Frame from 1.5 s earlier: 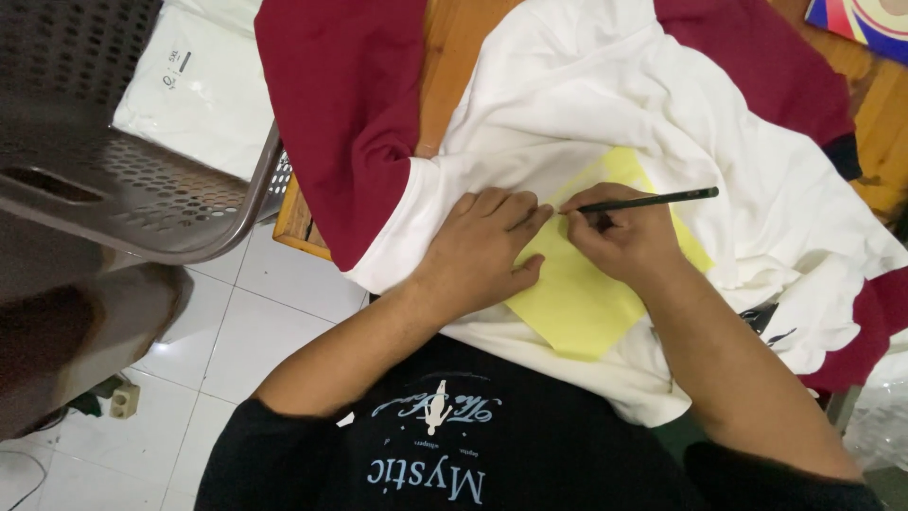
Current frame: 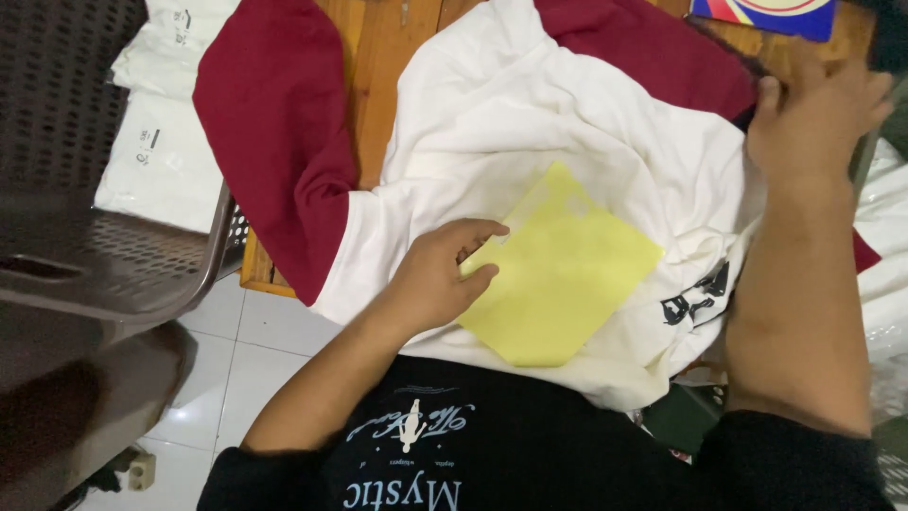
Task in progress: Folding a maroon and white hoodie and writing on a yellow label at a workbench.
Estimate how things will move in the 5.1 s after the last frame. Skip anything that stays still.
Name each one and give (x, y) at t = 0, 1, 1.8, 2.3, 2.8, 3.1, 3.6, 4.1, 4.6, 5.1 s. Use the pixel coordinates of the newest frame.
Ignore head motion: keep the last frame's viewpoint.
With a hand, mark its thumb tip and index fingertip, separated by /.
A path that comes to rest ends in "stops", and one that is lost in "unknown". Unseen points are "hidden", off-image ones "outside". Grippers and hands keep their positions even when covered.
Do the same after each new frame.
yellow label sheet: (558, 267) (573, 268) (587, 256) (754, 108) (713, 101) stops
small white sticker label: (505, 236) (516, 251) hidden hidden hidden (491, 242) (479, 252) stops
left hand: (490, 270)/(503, 233) (507, 263)/(516, 236) (513, 247)/(520, 216) (562, 484)/(578, 436) (506, 370)/(529, 353) (463, 288)/(460, 239) (463, 292)/(461, 237) (464, 291)/(461, 237) (465, 290)/(463, 240) (468, 287)/(483, 253)
right hand: (773, 85)/(793, 43) (525, 256)/(519, 245) (636, 211)/(634, 215) (815, 114)/(819, 73) unknown

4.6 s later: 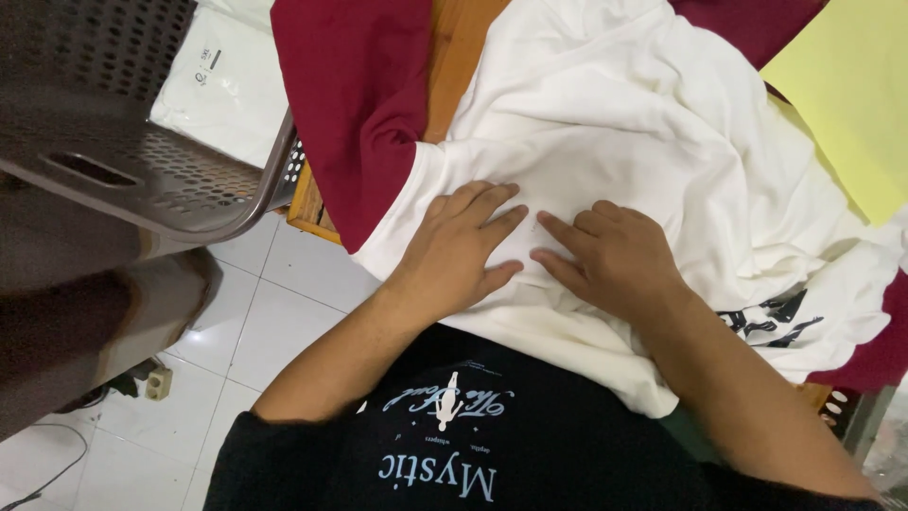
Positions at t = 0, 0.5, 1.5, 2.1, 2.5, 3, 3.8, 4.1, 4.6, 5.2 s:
yellow label sheet: (848, 97) (848, 97) (667, 269) (583, 223) (570, 216) (570, 216) (585, 209) (588, 228) (565, 265) (580, 267)
dark green pencil: outside outside outside outside (873, 31) outside (770, 145) (751, 155) (667, 221) (646, 215)
left hand: (517, 265)/(524, 212) (522, 262)/(544, 229) (489, 251)/(484, 204) (538, 263)/(554, 217) (532, 274)/(547, 220) (541, 283)/(545, 227) (504, 178)/(523, 163) (501, 203)/(512, 185) (513, 234)/(525, 210) (525, 222)/(540, 201)
right hand: (543, 253)/(546, 219) (862, 155)/(900, 123) (644, 258)/(643, 234) (747, 174)/(720, 158) outside (875, 149)/outside (636, 147)/(636, 124) (609, 157)/(613, 137) (573, 214)/(575, 199) (560, 220)/(563, 210)

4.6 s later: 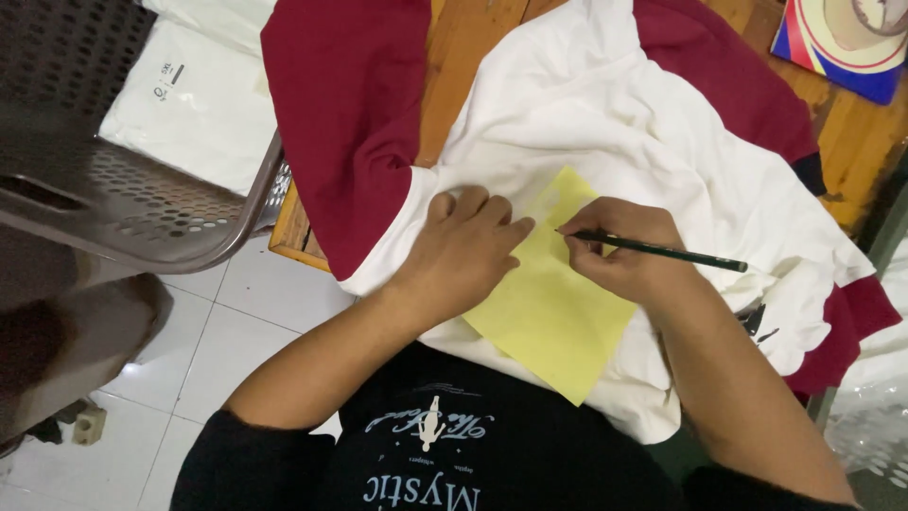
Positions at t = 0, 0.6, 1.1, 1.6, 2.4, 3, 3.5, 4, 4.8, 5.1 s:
dark green pencil: (655, 248) (635, 242) (630, 239) (625, 237) (633, 239) stops
left hand: (509, 260)/(519, 236) (522, 248)/(534, 228) stops
right hand: (566, 241)/(568, 226) (553, 246)/(554, 236) (549, 242)/(547, 233) (546, 243)/(546, 234) (555, 241)/(556, 233) (561, 238)/(563, 229) stops

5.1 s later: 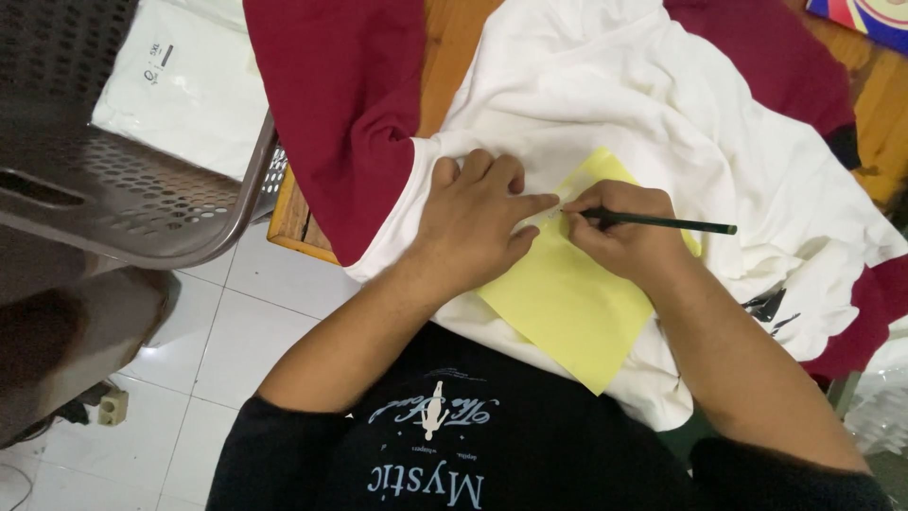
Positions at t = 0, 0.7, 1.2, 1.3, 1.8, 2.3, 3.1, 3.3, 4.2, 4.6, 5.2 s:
yellow label sheet: (585, 273) (585, 273) (585, 273) (585, 273) (585, 273) (588, 276) (669, 303) (683, 309) outside outside hidden
dark green pencil: (653, 220) (900, 127) (897, 29) (893, 26) (880, 51) (868, 74) (868, 74) (868, 74) (868, 74) (868, 74) hidden
small white sticker label: (553, 214) (553, 214) (553, 214) (553, 214) (553, 214) (553, 214) (603, 252) (623, 251) outside outside (691, 331)
left hand: (529, 233)/(543, 206) (528, 227)/(551, 200) (528, 224)/(553, 199) (529, 225)/(554, 199) (536, 225)/(551, 195) (553, 247)/(560, 181) (606, 279)/(622, 213) (620, 282)/(642, 219) (701, 288)/(724, 232) (625, 289)/(643, 244) (573, 319)/(578, 316)
right hand: (570, 219)/(574, 210) (847, 112)/(838, 103) outside/(903, 80) outside/(895, 70) (810, 116)/(833, 82) (570, 257)/(590, 201) (629, 265)/(629, 255) (654, 259)/(658, 259) outside outside (710, 340)/(721, 324)

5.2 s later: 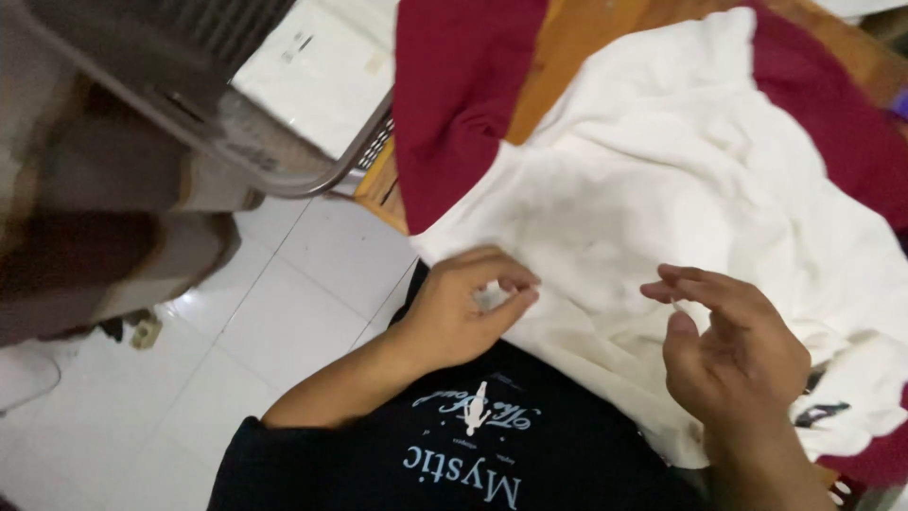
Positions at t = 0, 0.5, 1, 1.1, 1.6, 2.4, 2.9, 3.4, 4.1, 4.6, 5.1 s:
maroon and white hoodie: (653, 213) (647, 192) (644, 204) (649, 198) (696, 222) (658, 194) (655, 199) (651, 198) (643, 193) (600, 152) (647, 159)
small white sticker label: (675, 302) (580, 241) hidden hidden hidden (488, 230) (472, 235) (469, 237) hidden hidden hidden
left hand: (522, 288)/(526, 284) (465, 267)/(476, 259) (477, 278)/(460, 228) (477, 279)/(456, 228) (522, 239)/(510, 202) (480, 255)/(480, 232) (482, 248)/(479, 235) (475, 246)/(476, 239) (470, 248)/(471, 239) (429, 229)/(401, 191) (515, 166)/(519, 121)
right hand: (687, 307)/(687, 286) (566, 257)/(568, 233) (498, 193)/(521, 131) (501, 185)/(529, 133) (661, 111)/(712, 94) (487, 224)/(465, 180) (469, 225)/(446, 190) (473, 231)/(461, 192) (493, 213)/(479, 191) (831, 227)/(906, 181) (876, 280)/outside

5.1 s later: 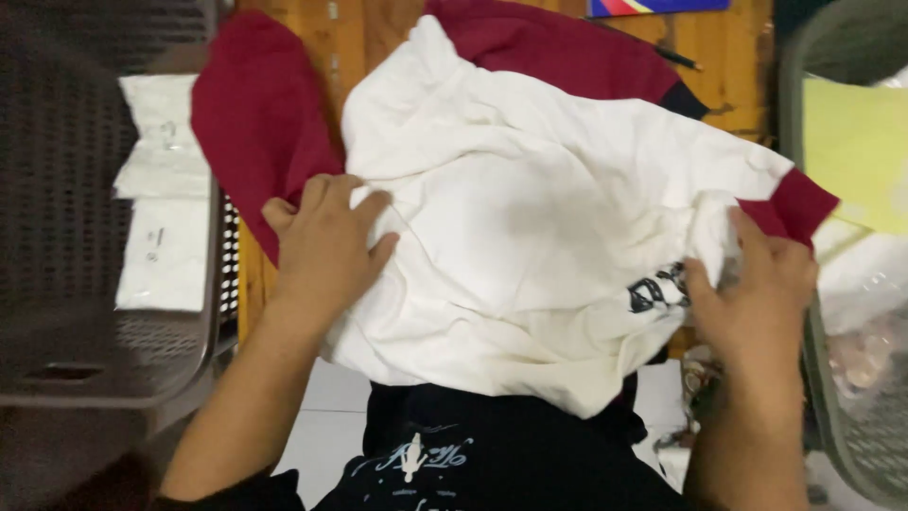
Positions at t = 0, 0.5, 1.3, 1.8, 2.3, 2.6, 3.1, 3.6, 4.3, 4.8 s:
maroon and white hoodie: (504, 206) (473, 215) (462, 197) (469, 211) (494, 204) (501, 209) (527, 211) (511, 202) (555, 204) (527, 223)
left hand: (391, 241)/(384, 201) (380, 234)/(339, 182) (270, 113)/(260, 108) (490, 201)/(481, 158) (519, 170)/(503, 118) (503, 151)/(489, 99) (705, 190)/(665, 129) (625, 122)/(614, 115) (657, 402)/(672, 356) (623, 433)/(645, 383)
right hand: (688, 265)/(732, 211) (609, 231)/(616, 174) (655, 155)/(672, 144) (708, 202)/(758, 166) (776, 248)/(804, 238) (796, 291)/(826, 298) (873, 294)/(835, 242) (756, 299)/(802, 271) (779, 331)/(809, 314) (803, 342)/(866, 326)

